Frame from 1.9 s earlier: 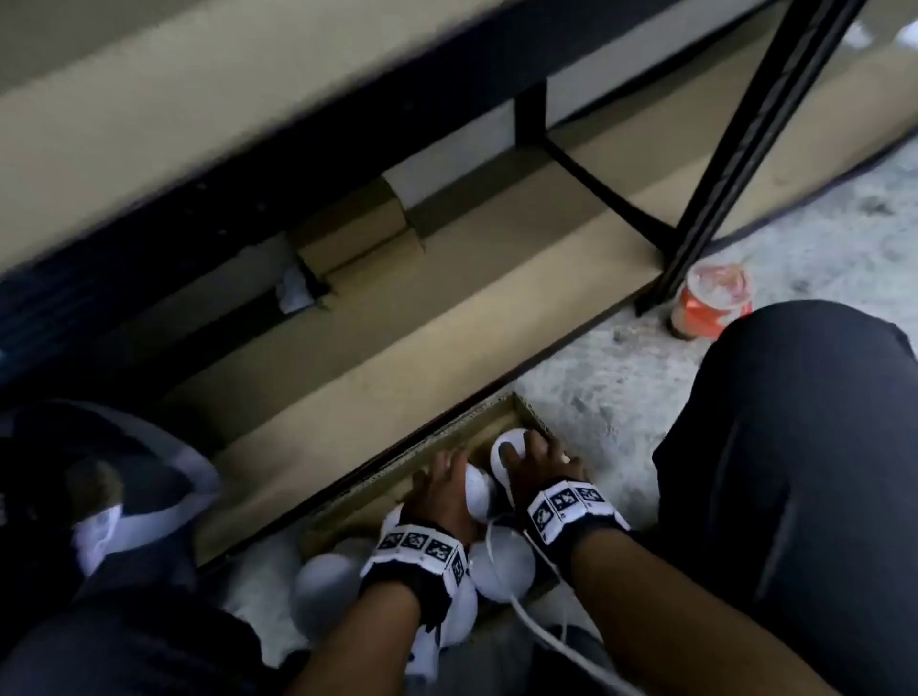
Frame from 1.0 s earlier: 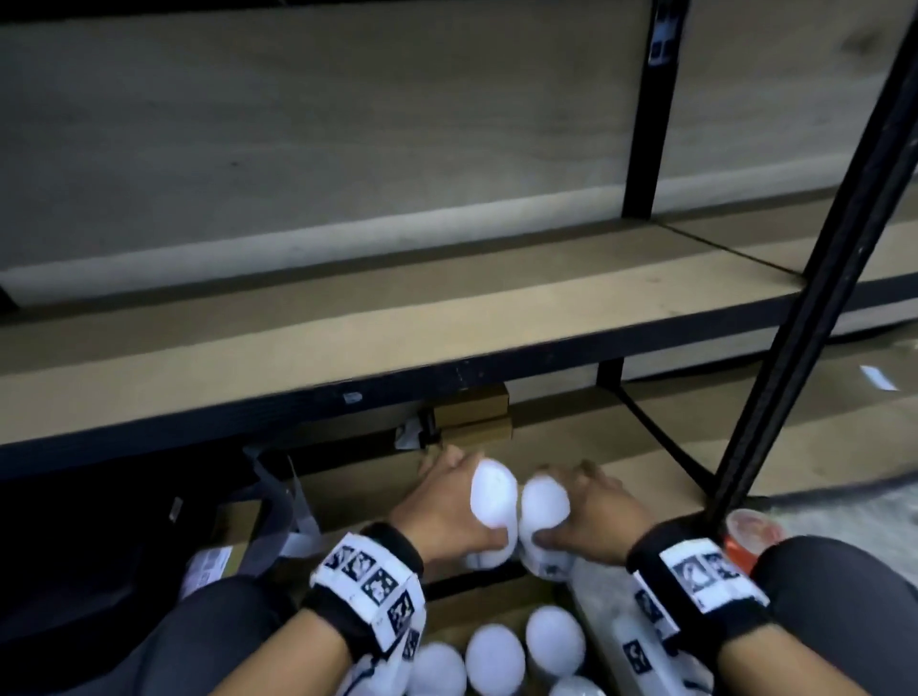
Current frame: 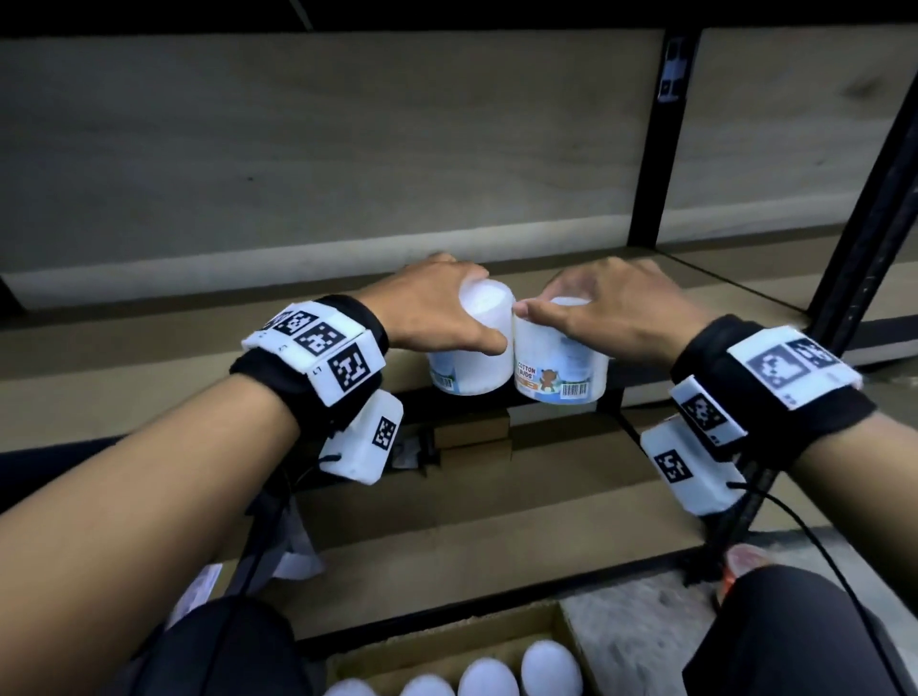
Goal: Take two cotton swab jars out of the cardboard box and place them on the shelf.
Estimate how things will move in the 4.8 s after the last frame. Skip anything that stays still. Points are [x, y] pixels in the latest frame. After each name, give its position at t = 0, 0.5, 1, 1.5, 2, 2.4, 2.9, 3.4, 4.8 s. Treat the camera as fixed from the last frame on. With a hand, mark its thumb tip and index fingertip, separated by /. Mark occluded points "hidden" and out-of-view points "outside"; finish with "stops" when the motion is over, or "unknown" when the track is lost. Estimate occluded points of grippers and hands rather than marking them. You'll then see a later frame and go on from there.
white cotton swab jar: [473, 342] [457, 320] [458, 329] [459, 330] [465, 320] [477, 303] [488, 287] [490, 280] [487, 275]
white cotton swab jar: [559, 354] [544, 315] [538, 329] [537, 326] [539, 316] [543, 297] [543, 281] [542, 278] [546, 269]
left hand: [507, 343]/[494, 303] [485, 310]/[465, 297] [480, 318]/[472, 294] [478, 305]/[482, 282] [480, 297]/[488, 280] [489, 280]/[497, 265] [493, 269]/[503, 252] [496, 261]/[504, 246] [477, 299]/[478, 274]
right hand: [520, 302]/[543, 310] [504, 263]/[535, 265] [500, 272]/[531, 286] [537, 311]/[526, 291] [544, 302]/[533, 284] [545, 287]/[535, 273] [543, 270]/[533, 258] [546, 263]/[535, 252] [507, 303]/[508, 278]

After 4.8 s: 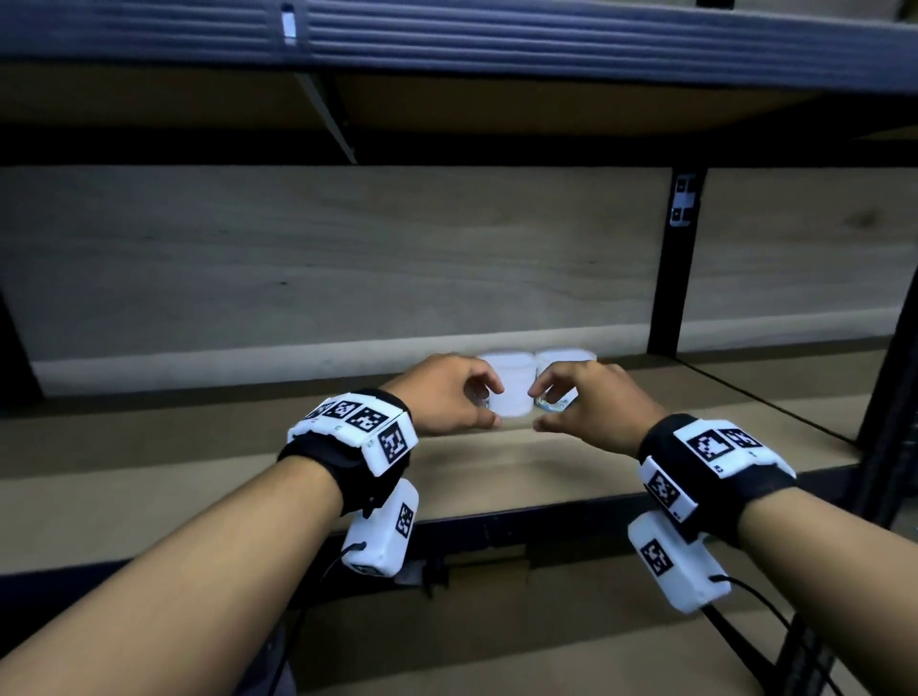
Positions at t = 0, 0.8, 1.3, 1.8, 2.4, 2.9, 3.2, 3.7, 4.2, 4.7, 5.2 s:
white cotton swab jar: hidden outside outside outside outside outside outside [268, 695] [244, 607] [269, 492] [304, 468]
white cotton swab jar: hidden outside outside outside outside outside outside outside [351, 626] [376, 488] [394, 459]
left hand: [501, 420]/[501, 391] outside/[368, 672] outside outside outside outside outside outside/[324, 591] [288, 609]/[321, 497] [304, 474]/[321, 430] [331, 458]/[343, 414]
right hand: [532, 425]/[533, 398] [409, 687]/[410, 646] outside outside outside outside outside outside/[366, 622] [379, 643]/[376, 523] [363, 474]/[406, 430] [373, 449]/[422, 415]

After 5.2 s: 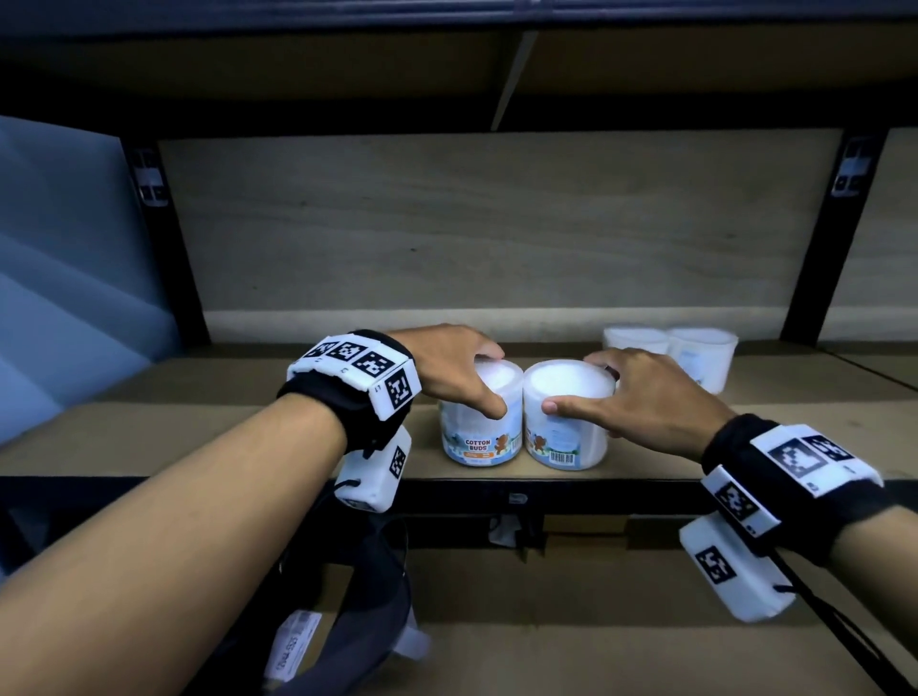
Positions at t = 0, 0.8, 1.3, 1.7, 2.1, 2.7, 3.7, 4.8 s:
white cotton swab jar: [482, 415] [482, 416] [491, 402] [499, 386] [505, 373] [511, 363] stops
white cotton swab jar: [567, 415] [566, 412] [567, 400] [566, 380] [564, 368] [565, 360] stops
left hand: [501, 409]/[499, 372] [494, 400]/[513, 375] [502, 387]/[519, 365] [508, 370]/[523, 352] [510, 355]/[524, 336] [513, 345]/[529, 327] [548, 365]/[554, 348] outside
right hand: [548, 403]/[575, 379] [578, 413]/[563, 387] [580, 397]/[564, 377] [582, 365]/[563, 358] [575, 353]/[562, 348] [581, 348]/[566, 340] [577, 366]/[572, 353] outside

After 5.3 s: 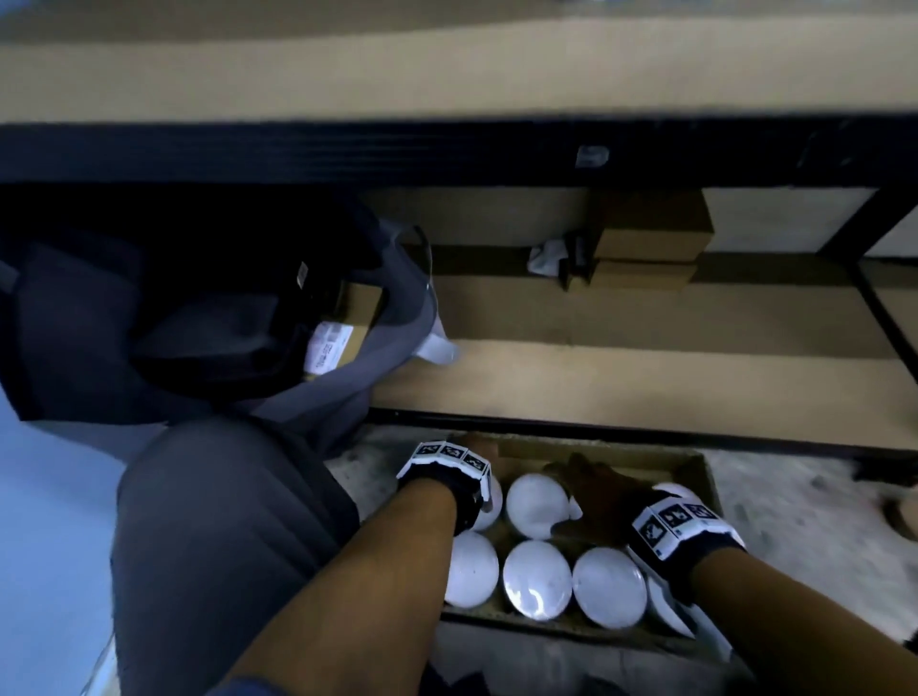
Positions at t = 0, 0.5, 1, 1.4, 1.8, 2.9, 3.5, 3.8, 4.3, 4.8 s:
white cotton swab jar: [486, 501] [489, 492] [487, 489] [486, 489] [494, 481] [444, 328] outside outside outside outside
white cotton swab jar: [536, 505] [531, 503] [527, 500] [524, 498] [530, 488] [612, 341] outside outside outside outside
left hand: [493, 508]/[488, 448] [487, 534]/[488, 462] [490, 520]/[484, 452] [488, 498]/[482, 445] [501, 513]/[491, 441] [490, 350]/[500, 228] outside outside outside outside
right hand: [546, 528]/[542, 459] [528, 542]/[533, 470] [516, 529]/[528, 465] [514, 529]/[527, 465] [518, 515]/[530, 450] [573, 357]/[552, 252] outside outside outside outside

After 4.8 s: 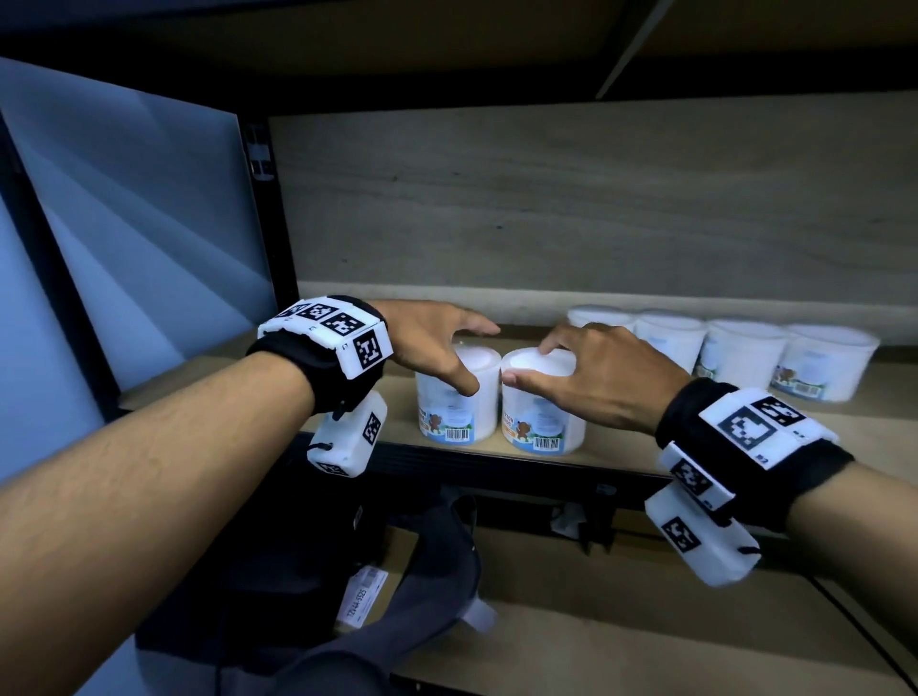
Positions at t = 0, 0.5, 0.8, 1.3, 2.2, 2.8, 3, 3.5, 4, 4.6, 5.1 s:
white cotton swab jar: [459, 395] [459, 396] [459, 397] [454, 382] [456, 352] [459, 343] [461, 341] [465, 336] [467, 338] [473, 342] [473, 342]
white cotton swab jar: [542, 400] [543, 401] [542, 401] [532, 385] [519, 353] [520, 345] [521, 342] [521, 339] [522, 339] [529, 341] [529, 341]
left hand: [475, 394]/[497, 333] [479, 380]/[499, 352] [464, 374]/[491, 358] [456, 362]/[481, 347] [452, 334]/[473, 323] [453, 327]/[476, 313] [454, 325]/[477, 312] [458, 323]/[480, 311] [475, 335]/[484, 302] [516, 360]/[514, 343] [572, 506]/[560, 487]
right hand: [507, 373]/[540, 355] [571, 384]/[530, 367] [573, 378]/[530, 372] [542, 371]/[519, 355] [524, 338]/[504, 327] [525, 333]/[508, 321] [529, 329]/[507, 318] [534, 321]/[508, 313] [539, 325]/[510, 309] [559, 390]/[551, 384] [600, 504]/[596, 500]

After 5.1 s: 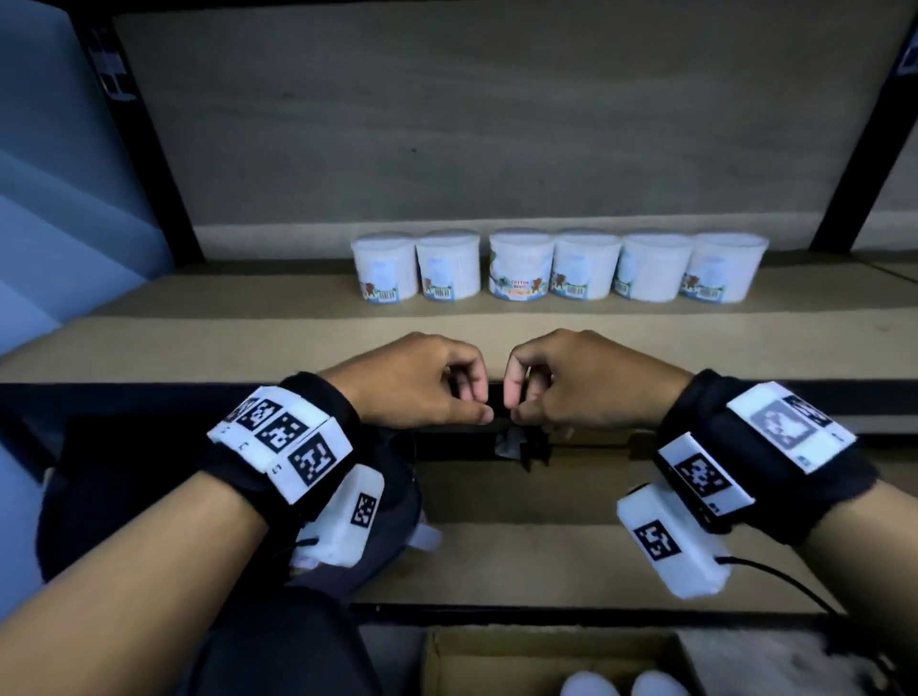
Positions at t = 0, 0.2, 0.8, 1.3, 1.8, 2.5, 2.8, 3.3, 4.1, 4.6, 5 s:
white cotton swab jar: hidden outside outside outside outside outside outside outside [538, 620] [587, 524] [644, 411]
white cotton swab jar: hidden outside outside outside outside outside outside outside [605, 633] [680, 542] [780, 425]
left hand: [493, 418]/[482, 401] [504, 479]/[497, 458] [493, 681]/[484, 642] outside outside outside outside outside/[489, 648] [544, 628]/[531, 546] [588, 519]/[575, 438] [665, 389]/[634, 318]
right hand: [519, 411]/[514, 409] [524, 477]/[524, 467] [518, 675]/[514, 630] outside outside outside outside outside/[534, 649] [570, 641]/[567, 549] [622, 531]/[608, 453] [706, 400]/[687, 346]

